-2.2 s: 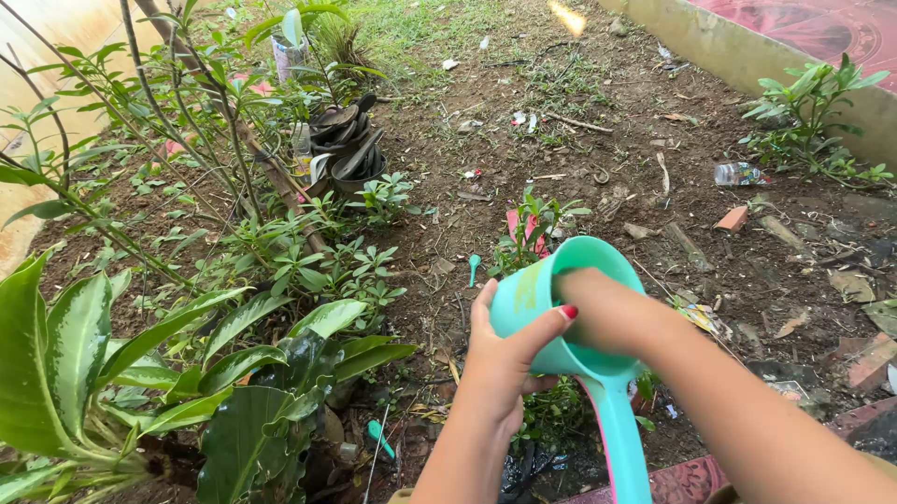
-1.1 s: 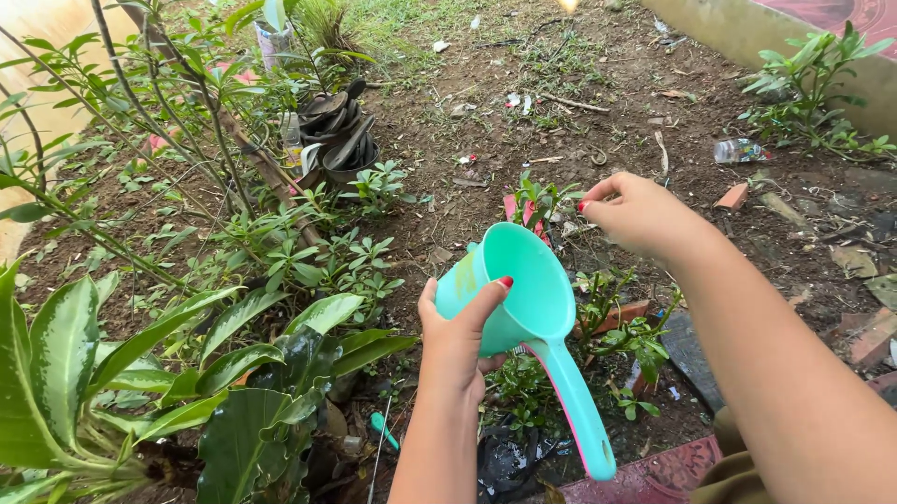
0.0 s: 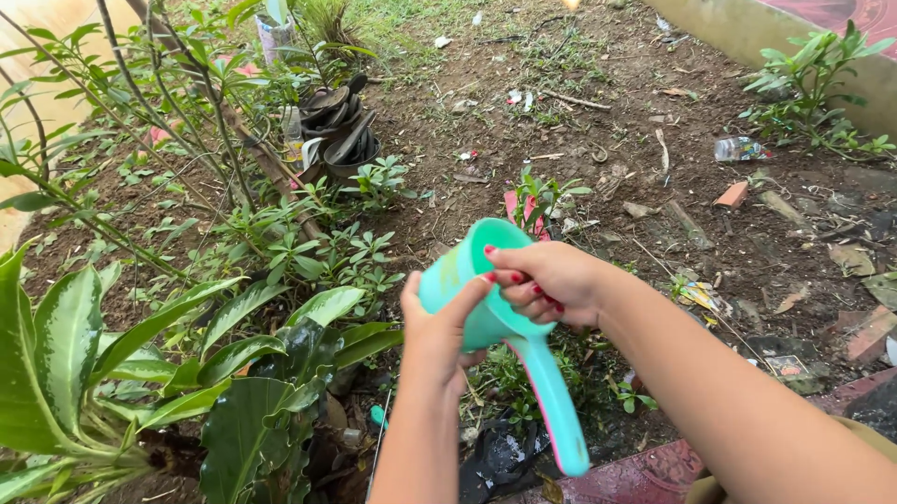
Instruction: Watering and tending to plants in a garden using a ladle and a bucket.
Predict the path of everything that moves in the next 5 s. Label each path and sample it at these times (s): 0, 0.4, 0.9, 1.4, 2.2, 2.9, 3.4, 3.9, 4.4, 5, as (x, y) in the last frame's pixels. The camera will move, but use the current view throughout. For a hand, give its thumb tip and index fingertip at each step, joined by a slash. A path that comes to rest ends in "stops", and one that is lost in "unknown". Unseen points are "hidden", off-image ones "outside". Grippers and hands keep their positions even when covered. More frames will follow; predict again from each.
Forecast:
turquoise plastic water ladle: (493, 301) (437, 301) (453, 306) (538, 300) (505, 293) (517, 297) (549, 299) (517, 290) (505, 287) (523, 281)
left hand: (484, 281)/(418, 271) (415, 280)/(353, 286) (441, 285)/(371, 282) (529, 292)/(456, 264) (499, 281)/(422, 266) (518, 287)/(438, 265) (565, 296)/(481, 256) (527, 284)/(437, 254) (507, 277)/(422, 255) (539, 276)/(443, 238)
right hand: (489, 255)/(521, 279) (493, 273)/(497, 296) (502, 266)/(508, 258) (519, 315)/(523, 309) (564, 218)/(560, 235) (569, 255)/(580, 253) (527, 329)/(514, 310) (554, 236)/(577, 250) (602, 247)/(584, 240) (593, 261)/(586, 247)

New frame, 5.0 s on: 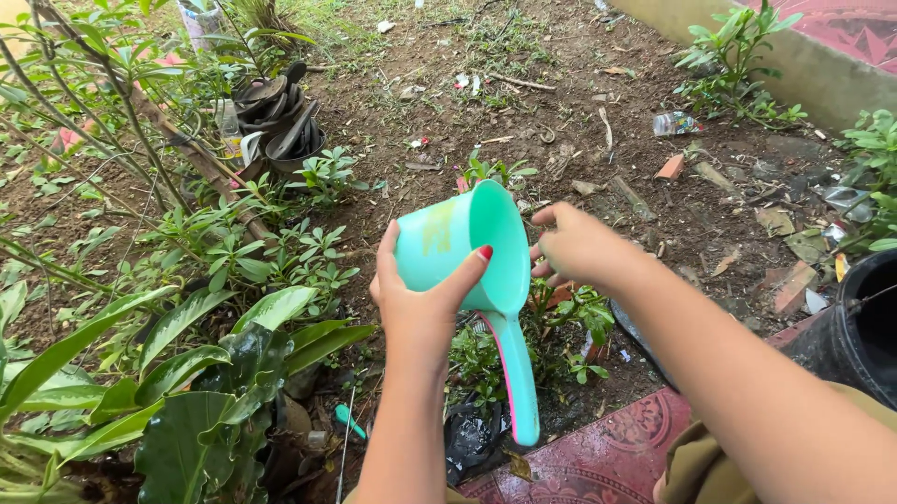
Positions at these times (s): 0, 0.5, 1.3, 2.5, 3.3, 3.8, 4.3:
turquoise plastic water ladle: (471, 263) (479, 247) (478, 248) (470, 258) (479, 266) (529, 300) (475, 281)
left hand: (485, 257)/(389, 225) (517, 261)/(413, 207) (474, 240)/(398, 229) (487, 254)/(394, 223) (500, 263)/(408, 224) (532, 277)/(466, 255) (496, 277)/(408, 241)
right hand: (543, 239)/(536, 226) (532, 256)/(522, 262) (578, 210)/(564, 195) (529, 192)/(551, 224) (518, 236)/(514, 227) (480, 316)/(473, 293) (517, 226)/(530, 243)

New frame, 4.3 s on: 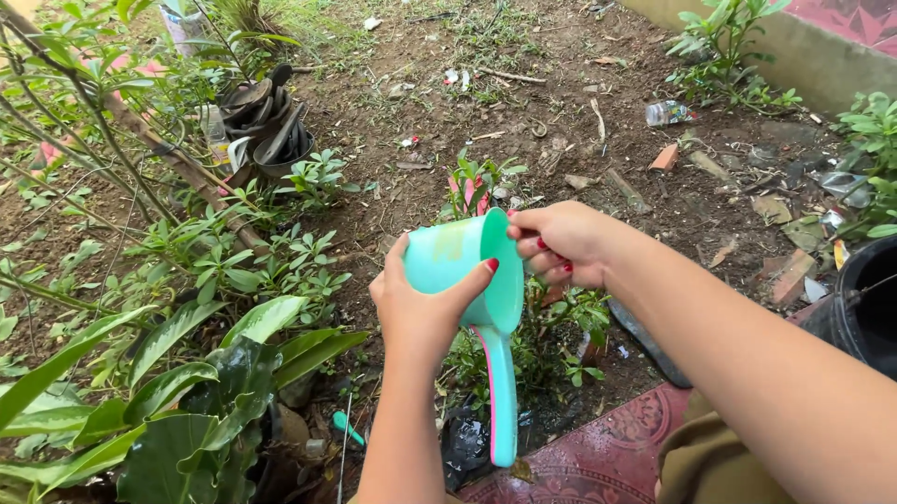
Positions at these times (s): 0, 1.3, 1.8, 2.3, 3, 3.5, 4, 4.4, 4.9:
turquoise plastic water ladle: (469, 277) (470, 234) (466, 219) (479, 220) (497, 220) (505, 231) (499, 227) (446, 206) (594, 110)
left hand: (490, 273)/(399, 239) (519, 263)/(413, 193) (504, 243)/(396, 193) (527, 258)/(427, 183) (542, 273)/(455, 183) (538, 291)/(474, 190) (543, 285)/(458, 184) (475, 235)/(345, 216) (515, 227)/(501, 197)
right hand: (511, 218)/(524, 235) (523, 268)/(511, 267) (536, 251)/(512, 234) (535, 242)/(518, 243) (521, 240)/(501, 241) (504, 237)/(485, 244) (505, 255)/(495, 267) (520, 233)/(511, 233) (606, 188)/(590, 215)

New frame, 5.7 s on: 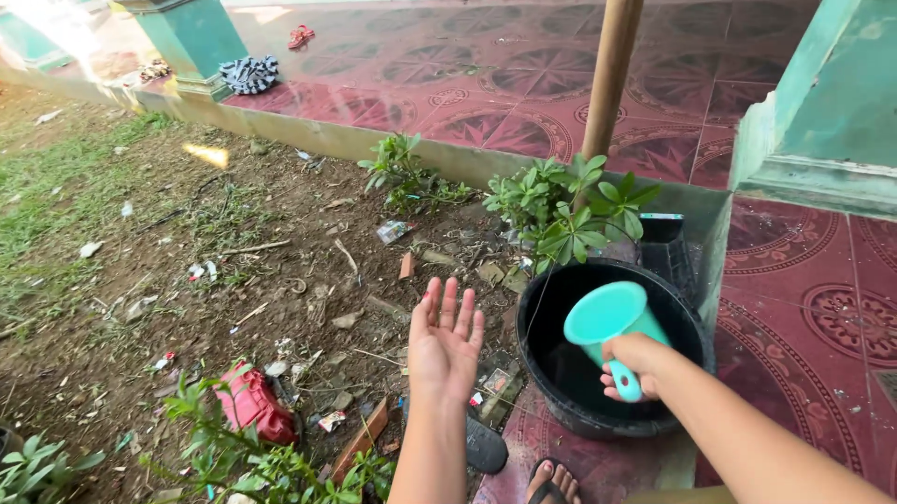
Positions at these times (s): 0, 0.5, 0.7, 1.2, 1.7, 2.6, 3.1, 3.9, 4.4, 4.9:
turquoise plastic water ladle: (614, 325) (616, 355) (609, 353) (587, 350) (612, 335) (245, 380) (147, 502) outside outside outside
left hand: (426, 297)/(438, 278) (460, 271)/(470, 258) (465, 276)/(474, 263) (471, 285)/(479, 273) (435, 307)/(442, 292) (130, 491)/(187, 446) outside outside outside outside
right hand: (605, 351)/(604, 354) (632, 383)/(638, 394) (628, 385)/(625, 389) (599, 363)/(604, 375) (597, 340)/(606, 342) (321, 425)/(321, 417) outside outside outside outside

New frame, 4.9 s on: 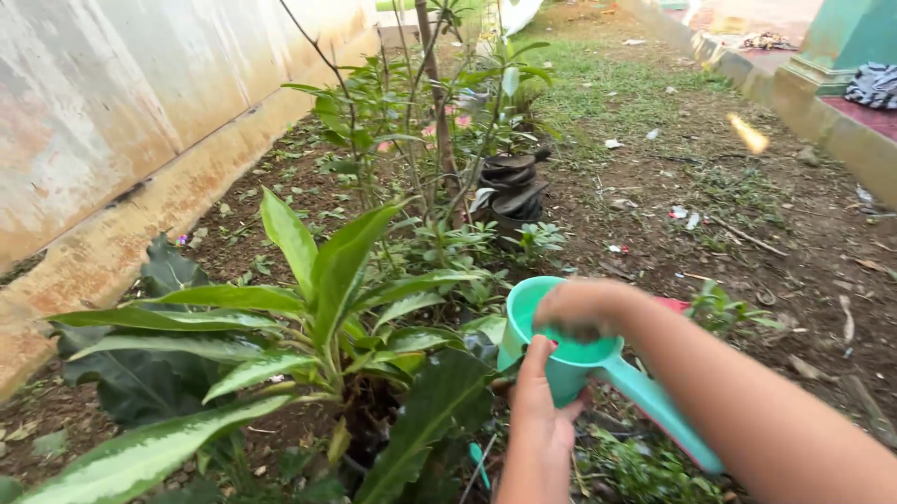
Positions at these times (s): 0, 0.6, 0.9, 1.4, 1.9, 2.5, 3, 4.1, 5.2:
turquoise plastic water ladle: (563, 346) (545, 340) (561, 347) (543, 343) (552, 340) (528, 325) (521, 327) (535, 337) (551, 347)
left hand: (545, 341)/(553, 345) (536, 334)/(539, 336) (551, 339)/(548, 340) (539, 342)/(540, 347) (538, 335)/(541, 340) (517, 325)/(518, 326) (511, 326)/(518, 330) (522, 330)/(525, 336) (540, 336)/(541, 339)
right hand: (550, 335)/(553, 340) (497, 97)/(503, 79) (538, 231)/(528, 222) (557, 354)/(536, 343) (470, 104)/(456, 85) (520, 297)/(522, 298) (528, 337)/(521, 334) (535, 327)/(535, 317) (488, 230)/(474, 184)

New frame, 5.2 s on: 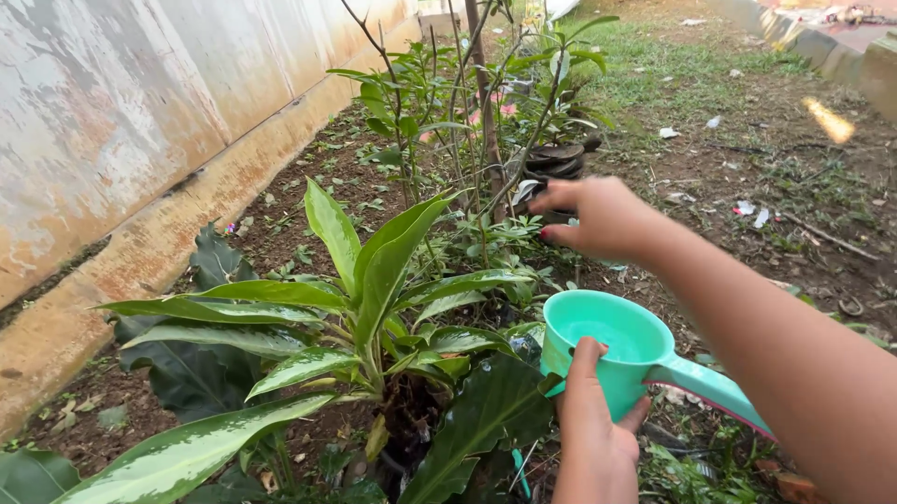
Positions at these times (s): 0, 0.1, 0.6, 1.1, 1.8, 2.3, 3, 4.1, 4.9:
turquoise plastic water ladle: (607, 354) (604, 358) (603, 354) (605, 361) (609, 364) (617, 370) (618, 373) (617, 370) (604, 365)
left hand: (597, 343)/(594, 344) (597, 344)/(597, 346) (609, 349)/(597, 344) (595, 346)/(595, 353) (595, 347)/(602, 358) (614, 352)/(608, 353) (612, 356)/(610, 356) (618, 359)/(606, 357) (609, 354)/(604, 353)
right hand: (542, 227)/(529, 177) (556, 247)/(537, 214) (613, 362)/(579, 351) (536, 237)/(523, 204) (595, 341)/(579, 323) (635, 366)/(624, 361) (576, 279)/(576, 276) (534, 239)/(532, 199) (612, 357)/(602, 326)

